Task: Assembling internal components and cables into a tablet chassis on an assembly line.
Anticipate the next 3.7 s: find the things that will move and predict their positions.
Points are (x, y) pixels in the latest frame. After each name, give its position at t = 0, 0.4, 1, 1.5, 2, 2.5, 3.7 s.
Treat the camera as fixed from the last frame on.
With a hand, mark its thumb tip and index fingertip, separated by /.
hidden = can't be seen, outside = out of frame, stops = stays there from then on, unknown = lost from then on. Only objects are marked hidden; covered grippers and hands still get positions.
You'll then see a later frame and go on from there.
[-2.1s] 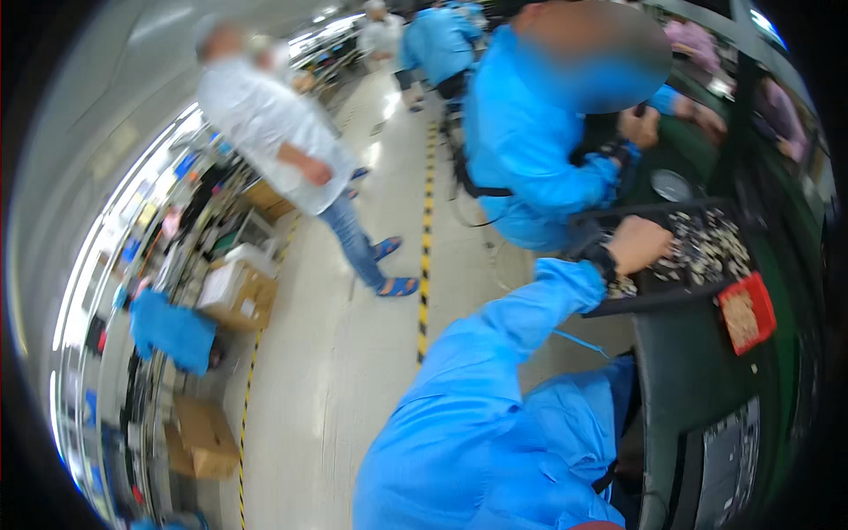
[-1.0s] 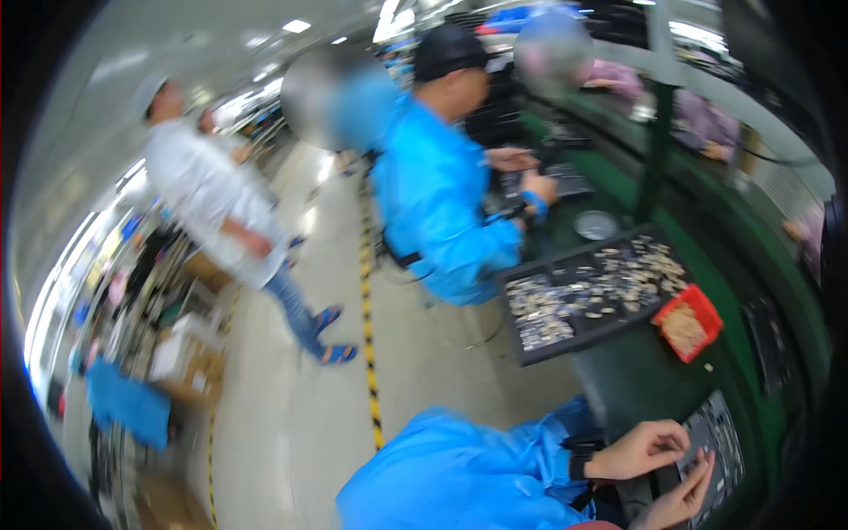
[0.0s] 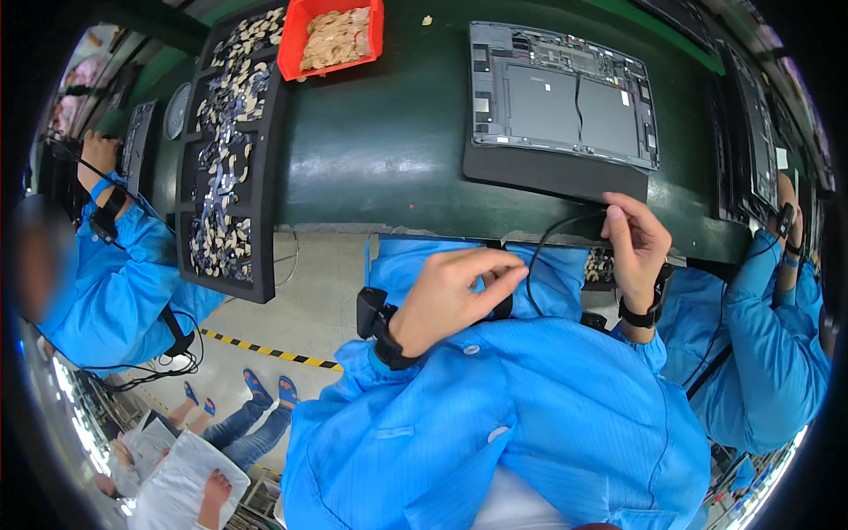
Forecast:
left hand: (518, 281)/(518, 264) (498, 324)/(499, 307) (615, 343)/(643, 317) (562, 388)/(614, 354) (586, 356)/(609, 329) (580, 349)/(608, 314) (540, 366)/(580, 345)
right hand: (609, 210)/(605, 195) (625, 208)/(624, 194) (702, 197)/(709, 175) (674, 288)/(678, 280) (653, 243)/(655, 234) (639, 235)/(642, 232) (641, 277)/(644, 275)

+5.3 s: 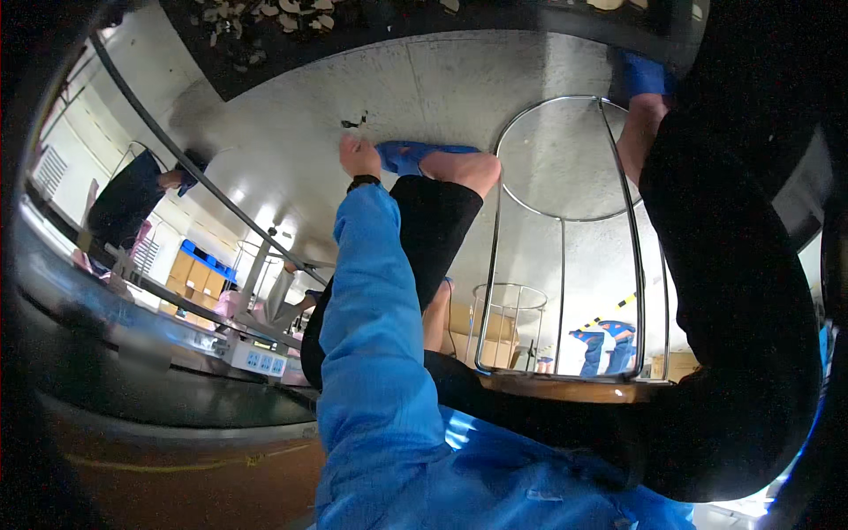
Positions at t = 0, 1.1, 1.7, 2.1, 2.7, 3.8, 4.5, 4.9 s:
small black flex cable: (352, 123) (534, 57) hidden hidden outside outside outside (182, 509)
left hand: (364, 137)/(350, 133) (485, 107)/(491, 106) outside outside outside outside outside outside
right hand: (684, 6)/outside (798, 375)/(804, 348) unknown

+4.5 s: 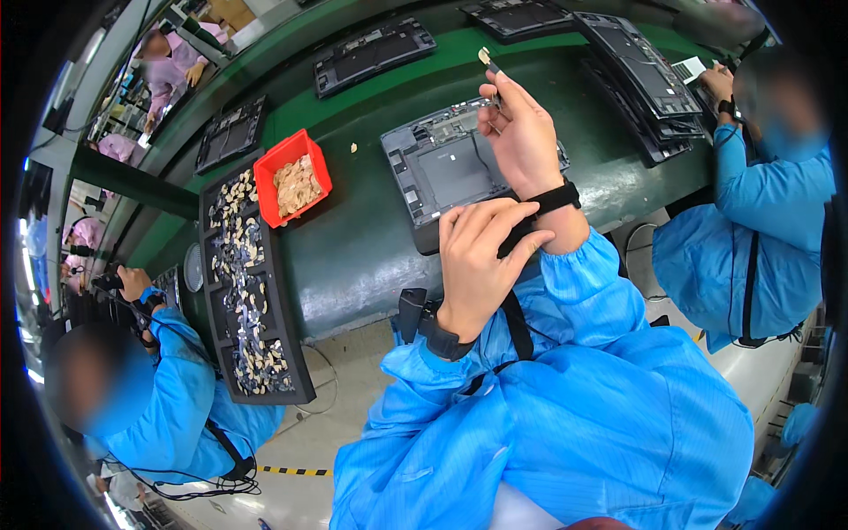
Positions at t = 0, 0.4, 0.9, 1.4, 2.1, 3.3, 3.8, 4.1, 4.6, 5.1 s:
small black flex cable: (492, 66) (489, 68) (503, 62) (471, 44) (451, 55) (450, 63) (542, 72) (573, 128) (571, 137) (555, 129)
open dark tablet chassis: (375, 57) (375, 57) (375, 57) (375, 57) (375, 57) (375, 57) (375, 57) (307, 90) stops
left hand: (542, 233)/(527, 210) (562, 235)/(547, 218) (557, 212)/(541, 190) (527, 197)/(525, 190) (516, 176)/(532, 141) (498, 165)/(489, 160) (333, 59)/(329, 59) (269, 113)/(249, 128) (293, 110)/(259, 126) (273, 106)/(259, 120)
right hand: (503, 79)/(486, 76) (506, 89)/(490, 79) (514, 77)/(502, 70) (492, 66)/(482, 56) (456, 59)/(451, 65) (455, 68)/(446, 71) (552, 71)/(541, 71) (580, 130)/(575, 129) (580, 141)/(575, 142) (566, 133)/(561, 133)

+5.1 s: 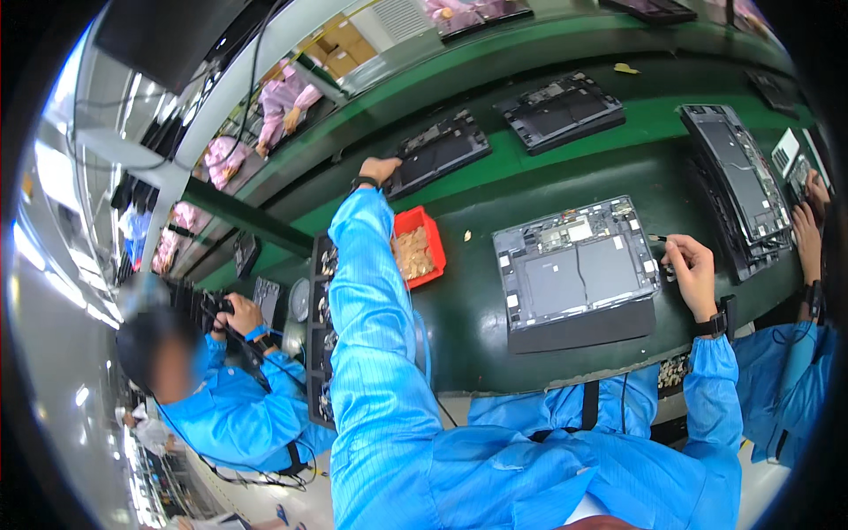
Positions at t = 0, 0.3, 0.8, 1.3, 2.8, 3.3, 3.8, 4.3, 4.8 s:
small black flex cable: (660, 238) (707, 232) hidden hidden (592, 415) (597, 396) (601, 379) hidden hidden
open dark tablet chassis: (435, 154) (426, 174) hidden hidden (400, 161) (402, 160) (554, 84) (728, 148) (712, 141)
open dark tablet chassis: (559, 111) (559, 111) (559, 111) (559, 111) (559, 111) (559, 111) (559, 111) (559, 111) (468, 125)
left hand: (400, 160)/(385, 169) (453, 99)/(466, 92) (358, 301)/(358, 172) (410, 312)/(410, 232) (385, 171)/(342, 180) (367, 206)/(375, 168) (465, 63)/(468, 55) (697, 104)/(674, 83) (461, 143)/(425, 139)
right hand: (669, 245)/(665, 243) (715, 240)/(706, 231) (470, 441)/(470, 444) (468, 497)/(471, 493) (595, 425)/(590, 423) (596, 393)/(596, 385) (602, 386)/(600, 377) (625, 386)/(622, 381) (616, 376)/(614, 371)

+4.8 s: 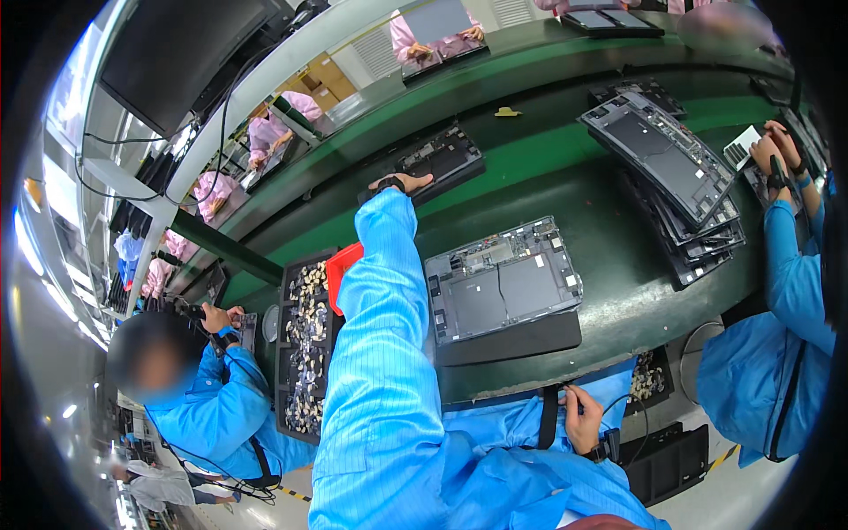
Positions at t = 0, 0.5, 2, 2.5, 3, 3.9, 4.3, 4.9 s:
small black flex cable: hidden hidden hidden hidden hidden (493, 256) (504, 242) (547, 237)
open dark tablet chassis: (432, 163) (443, 155) (665, 155) (631, 148) (687, 182) stops
left hand: (426, 180)/(397, 177) (405, 157)/(405, 157) (640, 138)/(646, 138) (708, 172)/(667, 158) (722, 369)/(698, 268) (534, 384)/(562, 365) (546, 388)/(564, 360) (550, 399)/(537, 362)
right hand: (569, 393)/(567, 388) (558, 391)/(557, 388) (753, 188)/(741, 180) unknown

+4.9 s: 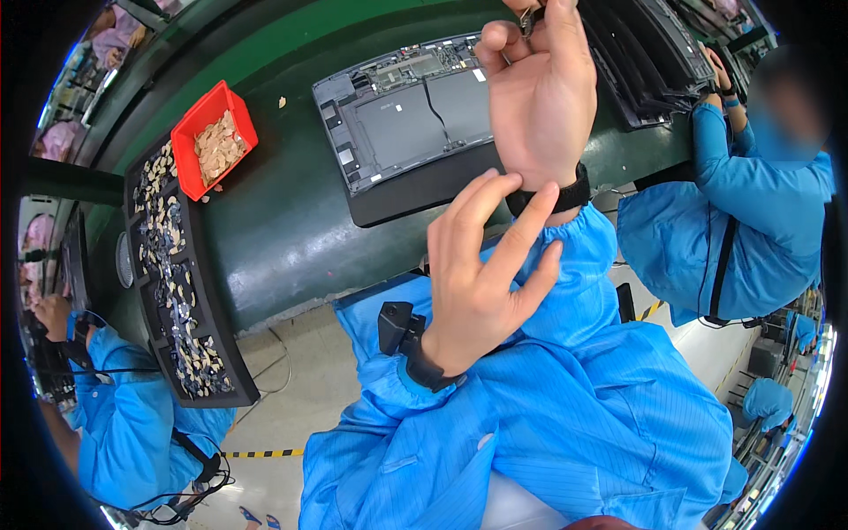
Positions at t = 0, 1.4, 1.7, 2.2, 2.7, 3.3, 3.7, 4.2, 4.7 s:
small black flex cable: (529, 19) hidden hidden (603, 61) (550, 40) outside (431, 62) (378, 150) (348, 149)
left hand: (543, 245)/(533, 190) (531, 342)/(562, 320) (538, 340)/(567, 316) (602, 256)/(583, 239) (573, 242)/(562, 223) (567, 232)/(556, 225) (433, 199)/(420, 184) (364, 170)/(345, 140) (260, 170)/(251, 164)
right hand: (573, 5)/outside (775, 149)/(767, 98) (797, 169)/(798, 148) (644, 43)/outside (571, 14)/outside (558, 6)/outside (444, 74)/(421, 67) (403, 169)/(373, 148) (371, 158)/(345, 147)

